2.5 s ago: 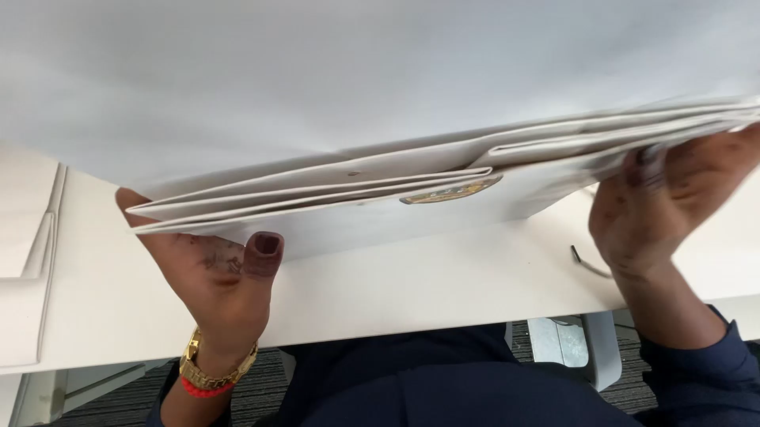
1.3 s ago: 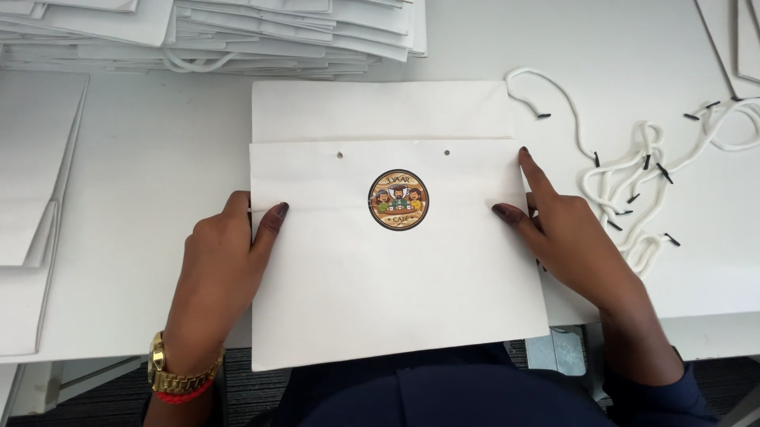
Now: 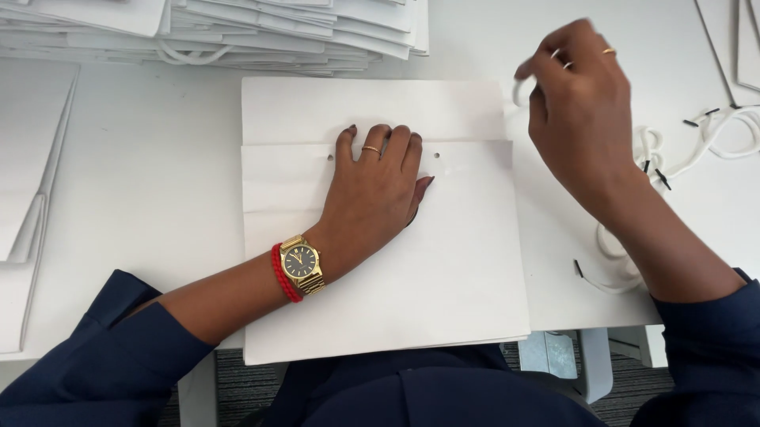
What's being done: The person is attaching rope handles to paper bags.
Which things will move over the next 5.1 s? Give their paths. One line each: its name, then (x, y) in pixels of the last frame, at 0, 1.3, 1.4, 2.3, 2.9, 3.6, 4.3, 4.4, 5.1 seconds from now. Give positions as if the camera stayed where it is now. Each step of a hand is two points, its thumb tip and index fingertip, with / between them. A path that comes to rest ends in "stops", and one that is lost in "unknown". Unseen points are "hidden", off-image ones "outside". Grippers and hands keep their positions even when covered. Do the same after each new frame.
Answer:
white paper bag with round logo: (382, 223) (388, 224) (387, 224) (387, 222) (389, 218) (389, 228) (397, 230) stops
white rope handle with black tips: (520, 90) (522, 125) (521, 125) (558, 137) (553, 132) (569, 146) (556, 135) (548, 131) (504, 188)
left hand: (425, 180)/(410, 144) (425, 163)/(426, 144) (422, 163)/(426, 145) (425, 169)/(426, 167) (423, 168)/(430, 162) (429, 183)/(430, 154) (413, 185)/(434, 158) (413, 185)/(432, 156) (410, 272)/(439, 237)
right hand: (545, 85)/(531, 87) (457, 172)/(455, 161) (456, 166)/(458, 159) (458, 171)/(457, 157) (455, 174)/(456, 157) (453, 165)/(462, 154) (457, 163)/(460, 160) (457, 170)/(457, 164) (601, 83)/(593, 92)

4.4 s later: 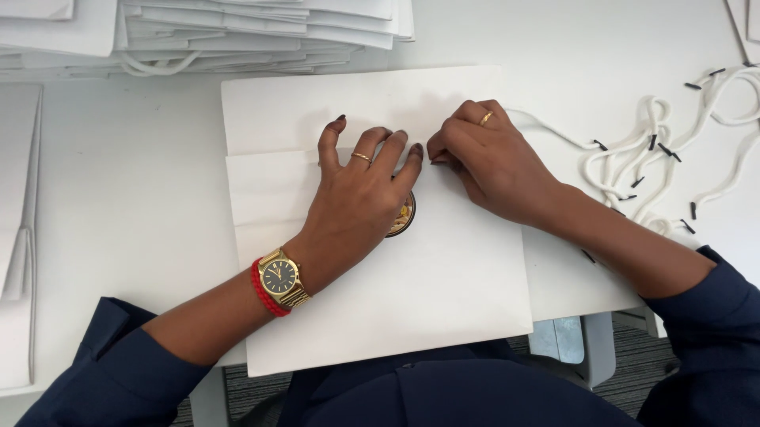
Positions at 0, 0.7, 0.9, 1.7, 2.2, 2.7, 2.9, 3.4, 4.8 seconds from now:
white rope handle with black tips: (525, 115) (482, 174) (461, 232) (425, 265) (425, 256) (421, 279) (420, 281) (413, 281) (403, 276)
left hand: (395, 179)/(411, 149) (397, 266)/(423, 228) (350, 211)/(325, 153) (329, 188)/(324, 167) (308, 179)/(321, 166) (350, 191)/(334, 187) (347, 189)/(335, 192) (332, 175)/(328, 176) (330, 171)/(321, 182)
right hand: (438, 160)/(437, 155) (567, 63)/(559, 72) (482, 151)/(451, 150) (339, 186)/(338, 181) (333, 195)/(338, 187) (351, 168)/(340, 164) (365, 178)/(343, 175) (355, 162)/(346, 156) (386, 206)/(394, 177)

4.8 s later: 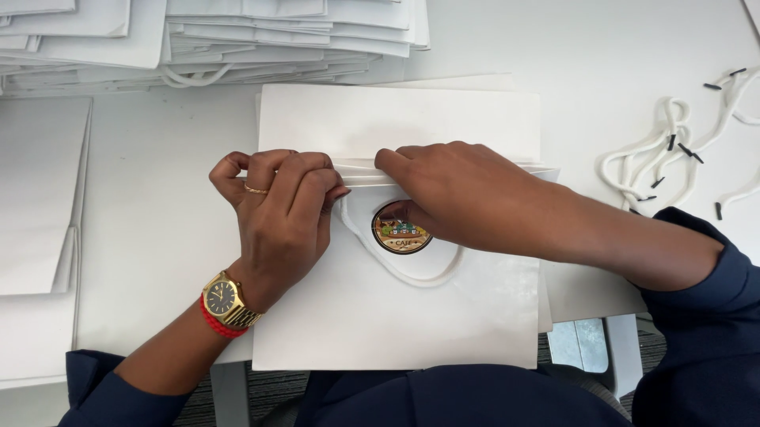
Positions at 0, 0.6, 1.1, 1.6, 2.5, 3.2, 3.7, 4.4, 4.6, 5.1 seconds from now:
white paper bag with round logo: (398, 231) (399, 230) (453, 172) (428, 160) (390, 143) (403, 209) (402, 220) (386, 230) (385, 229) (392, 230)
white rope handle with black tips: (416, 282) (419, 284) (448, 257) (414, 208) (361, 131) (356, 159) (335, 145) (321, 151) stops
white rope handle with black tips: (603, 166) (603, 166) (603, 166) (603, 166) (603, 166) (603, 166) (615, 179) (610, 185) (572, 167) (513, 231)
left hand: (341, 175)/(331, 187) (345, 181)/(334, 187) (280, 193)/(257, 193) (288, 201)/(289, 211) (402, 271)/(406, 234) (409, 204)/(393, 209) (444, 209)/(374, 210) (434, 204)/(373, 211) stops
right hand: (398, 210)/(406, 180) (404, 213)/(398, 177) (458, 186)/(373, 109) unknown

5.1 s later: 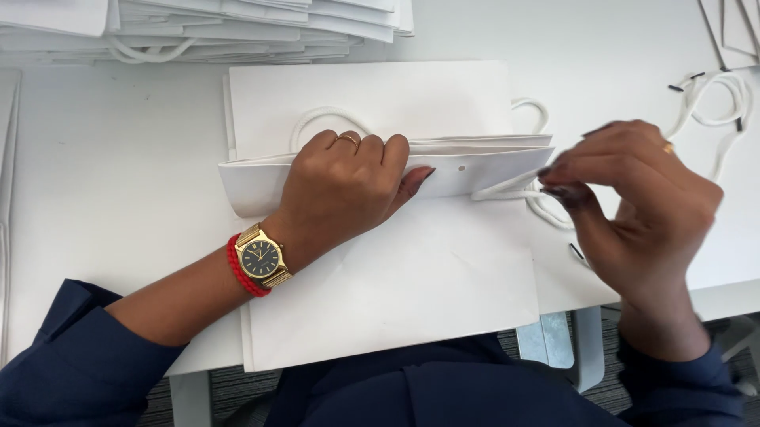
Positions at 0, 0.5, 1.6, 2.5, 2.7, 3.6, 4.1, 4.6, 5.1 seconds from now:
white paper bag with round logo: (386, 196) (388, 198) (386, 197) (385, 190) (385, 191) (387, 194) (389, 177) (394, 161) (394, 161)
white rope handle with black tips: (325, 110) (326, 113) (327, 113) (335, 106) (335, 106) (338, 111) (364, 137) stops
white rope handle with black tips: (505, 190) (481, 199) (474, 205) hidden hidden (476, 177) (513, 213) (520, 234) (468, 290)
left hand: (430, 168)/(373, 174) (429, 172)/(379, 171) (431, 175)/(383, 177) (421, 181)/(408, 176) (422, 177)/(404, 177) (407, 157)/(404, 158) (467, 247)/(473, 179) (458, 302)/(465, 280) (425, 333)/(426, 327)
right hand: (550, 168)/(557, 167) (468, 161)/(474, 166) (462, 182)/(475, 186) (463, 176)/(467, 170) (464, 178)/(469, 173) (483, 187)/(494, 181) (501, 225)/(495, 205) (620, 150)/(617, 138) (566, 221)/(557, 211)

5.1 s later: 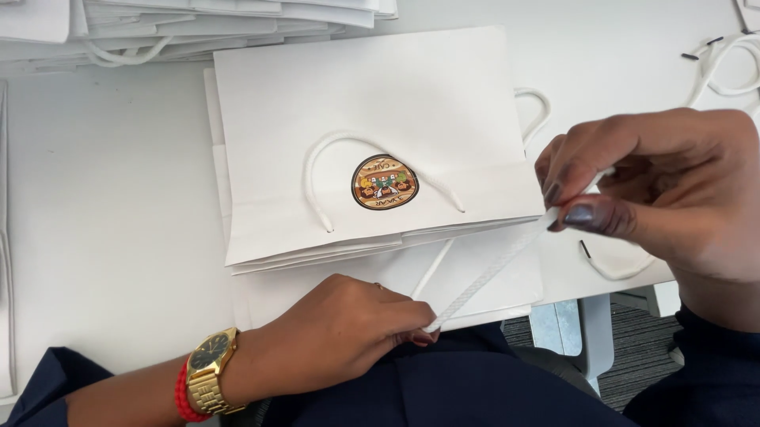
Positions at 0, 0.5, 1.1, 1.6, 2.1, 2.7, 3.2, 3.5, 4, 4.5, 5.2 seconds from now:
white paper bag with round logo: (374, 154) (381, 158) (391, 158) (392, 185) (399, 191) (408, 188) (408, 194) (409, 192) (408, 189) (409, 187) (406, 178)
white rope handle with black tips: (342, 134) (349, 138) (353, 135) (345, 120) (345, 112) (351, 108) (349, 112) (353, 113) (355, 111) (356, 106) (367, 115)
white rope handle with black tips: (457, 302) (401, 292) (400, 293) (380, 245) (352, 261) (359, 254) (359, 255) (382, 262) (419, 273) (417, 273) (355, 230)
left hand: (416, 341)/(417, 334) (350, 283)/(357, 268) (327, 256)/(333, 251) (315, 199)/(333, 193) (332, 186)/(343, 181) (318, 182)/(346, 170) (324, 191)/(342, 175) (345, 201)/(339, 187) (358, 205)/(344, 206) (357, 200)/(342, 202) (342, 196)/(346, 191)
right hand: (569, 223)/(559, 212) (532, 260)/(525, 250) (446, 320)/(447, 299) (403, 281)/(395, 273) (353, 201)/(361, 205) (344, 196)/(350, 192) (348, 194)/(358, 190) (358, 209)/(353, 206) (376, 197)/(356, 186) (377, 197)/(373, 181) (373, 265)/(361, 244)

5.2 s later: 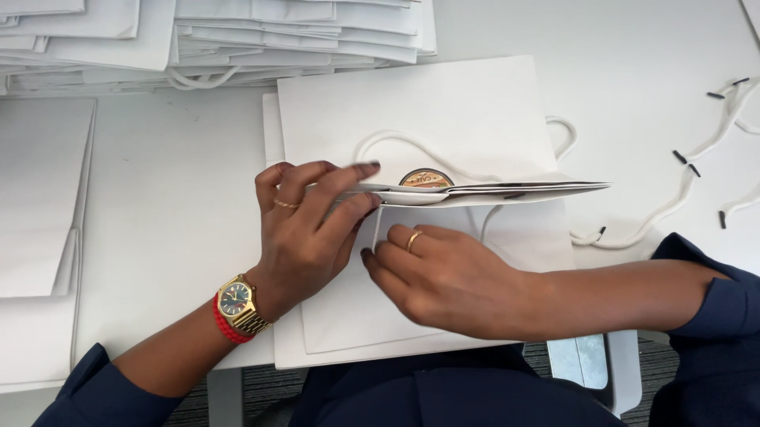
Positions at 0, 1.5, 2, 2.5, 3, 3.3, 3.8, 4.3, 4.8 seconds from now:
white paper bag with round logo: (425, 190) (531, 154) (372, 62) hidden hidden hidden hidden hidden hidden
white rope handle with black tips: (392, 134) (450, 151) (185, 20) hidden hidden hidden hidden hidden hidden
white rope handle with black tips: (378, 237) (508, 348) (439, 231) hidden hidden hidden hidden hidden hidden
white rope handle with black tips: (566, 145) (566, 145) (566, 145) (566, 145) (566, 145) (532, 151) (480, 86) (521, 185) (448, 124)
left hand: (367, 206)/(370, 201) (364, 247)/(324, 175) (227, 186)/(234, 155) unknown
right hand: (393, 270)/(383, 250) (714, 206)/(693, 189) unknown

